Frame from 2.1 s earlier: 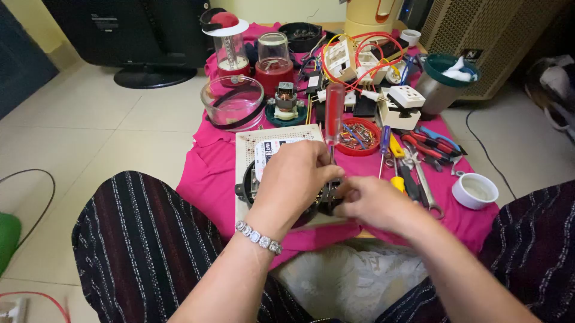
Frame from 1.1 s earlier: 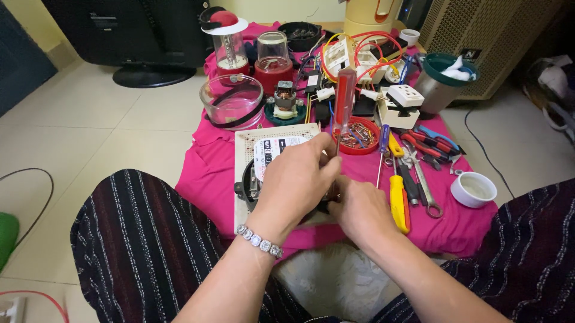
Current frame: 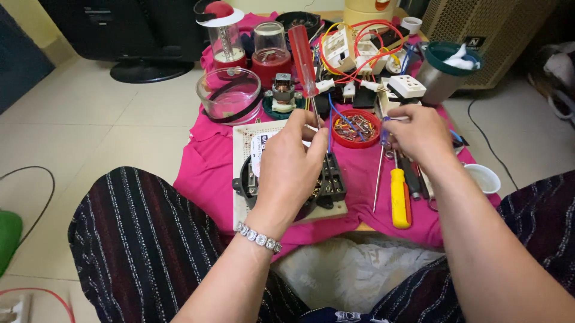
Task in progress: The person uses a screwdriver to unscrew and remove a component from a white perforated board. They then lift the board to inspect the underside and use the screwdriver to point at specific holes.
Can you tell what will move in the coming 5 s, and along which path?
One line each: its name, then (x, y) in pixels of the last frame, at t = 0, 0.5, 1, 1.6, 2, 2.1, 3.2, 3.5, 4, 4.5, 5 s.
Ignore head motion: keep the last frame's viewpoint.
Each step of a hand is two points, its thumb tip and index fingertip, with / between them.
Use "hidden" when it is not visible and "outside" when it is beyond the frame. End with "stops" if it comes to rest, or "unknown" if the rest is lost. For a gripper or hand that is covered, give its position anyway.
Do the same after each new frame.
red-handled screwdriver: (311, 94) (337, 109) (372, 122) (348, 159) (343, 160) (343, 159) (307, 85) (242, 105) (241, 119) stops
left hand: (322, 134)/(320, 129) (336, 149)/(336, 141) (303, 128)/(309, 122) (228, 177)/(222, 181) (232, 175)/(231, 181) (233, 176)/(232, 181) (219, 146)/(229, 140) (231, 151)/(238, 148) (241, 165)/(244, 156) stops
right hand: (390, 129)/(390, 115) (337, 120)/(331, 108) (364, 113)/(360, 123) (340, 169)/(343, 170) (335, 172)/(338, 170) (336, 172)/(338, 170) (291, 91)/(290, 91) (233, 124)/(237, 122) (234, 138)/(240, 136) stops

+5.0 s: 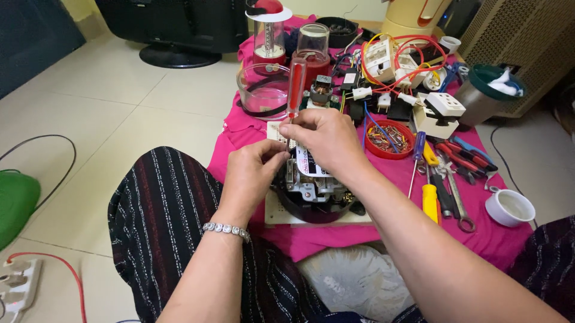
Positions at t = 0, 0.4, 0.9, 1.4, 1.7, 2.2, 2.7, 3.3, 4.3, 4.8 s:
red-handled screwdriver: (291, 114) (292, 114) (290, 116) (285, 118) (288, 117) (286, 111) (284, 111) (286, 110) (278, 119) (274, 92)
right hand: (285, 131)/(289, 130) (283, 130)/(288, 131) (282, 133)/(286, 134) (278, 134)/(288, 136) (276, 134)/(291, 138) (272, 84)/(266, 80) (274, 84)/(267, 81) (275, 84)/(270, 81) (270, 42)/(265, 82) (260, 43)/(281, 92)

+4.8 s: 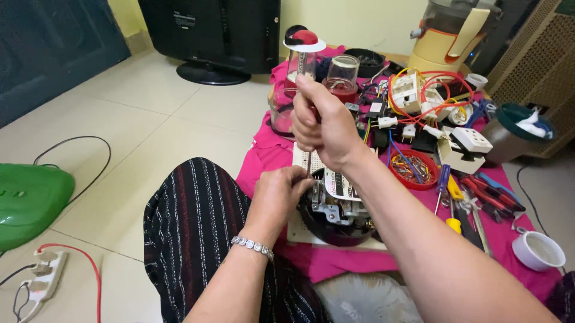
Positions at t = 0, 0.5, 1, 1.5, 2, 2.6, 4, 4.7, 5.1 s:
red-handled screwdriver: (314, 121) (311, 128) (301, 134) (305, 138) (301, 134) (307, 136) (319, 136) stops
right hand: (305, 78)/(320, 122) (320, 57)/(308, 105) (287, 68)/(278, 98) (305, 61)/(302, 111) (287, 68)/(289, 100) (282, 123)/(298, 101) (310, 142)/(314, 112) (309, 151)/(318, 147) (307, 153)/(309, 136)

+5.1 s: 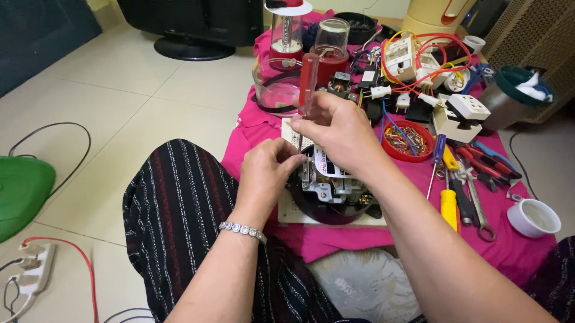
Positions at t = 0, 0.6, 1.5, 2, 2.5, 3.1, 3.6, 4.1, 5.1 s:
red-handled screwdriver: (304, 111) (304, 113) (309, 99) (325, 61) (362, 50) (504, 92) (491, 99) (483, 87) (312, 112)
left hand: (305, 162)/(298, 158) (305, 165)/(298, 160) (312, 160)/(302, 148) (293, 151)/(291, 139) (294, 149)/(291, 139) (446, 172)/(440, 175) (417, 157)/(413, 163) (417, 117)/(407, 132) (305, 174)/(309, 165)
right hand: (293, 127)/(295, 108) (294, 125)/(297, 98) (304, 105)/(302, 90) (318, 68)/(315, 48) (355, 56)/(353, 30) (495, 96)/(503, 97) (487, 104)/(485, 97) (495, 76)/(488, 79) (308, 121)/(308, 105)

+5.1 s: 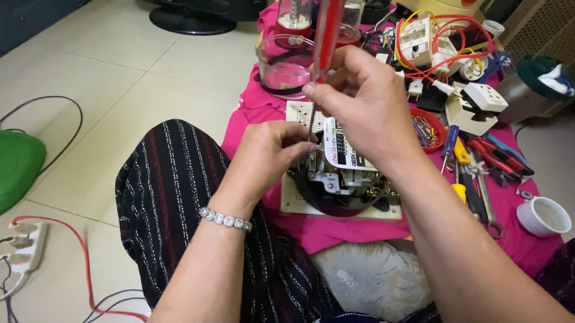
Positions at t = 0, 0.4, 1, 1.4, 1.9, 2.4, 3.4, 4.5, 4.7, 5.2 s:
red-handled screwdriver: (318, 83) (317, 93) (319, 94) (320, 98) (313, 95) (314, 90) (323, 78) (311, 94) (309, 91) (315, 95)
left hand: (308, 151)/(313, 142) (306, 158)/(307, 150) (308, 153)/(307, 147) (310, 149)/(310, 138) (310, 138)/(310, 127) (310, 135)/(310, 130) (310, 146)/(313, 140) (305, 141)/(303, 132) (301, 141)/(304, 127) (311, 144)/(308, 136)
right hand: (313, 92)/(314, 73) (309, 105)/(314, 84) (313, 105)/(319, 85) (313, 109)/(321, 89) (293, 96)/(305, 75) (317, 12)/(303, 58) outside/(323, 71) (304, 104)/(302, 76) (308, 103)/(304, 80) (298, 112)/(303, 86)

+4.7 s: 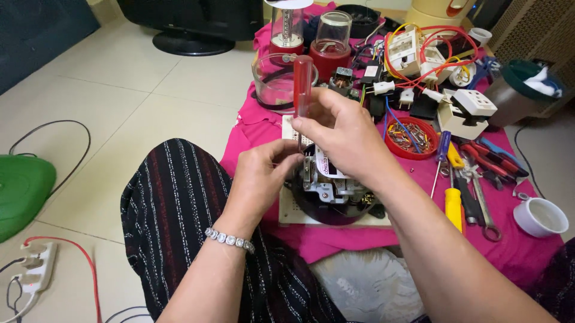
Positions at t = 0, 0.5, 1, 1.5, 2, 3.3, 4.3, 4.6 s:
red-handled screwdriver: (300, 115) (307, 118) (307, 117) (313, 122) (320, 119) (308, 115) (306, 121) (310, 121)
left hand: (296, 161)/(298, 146) (305, 162)/(303, 155) (308, 164)/(307, 156) (304, 166)/(307, 159) (302, 166)/(306, 158) (306, 164)/(305, 160) (303, 169)/(305, 161) (300, 166)/(307, 158)
right hand: (300, 126)/(295, 104) (291, 134)/(295, 110) (302, 133)/(302, 119) (298, 137)/(299, 115) (301, 137)/(299, 115) (303, 134)/(304, 118) (298, 139)/(301, 128) (301, 138)/(301, 126)

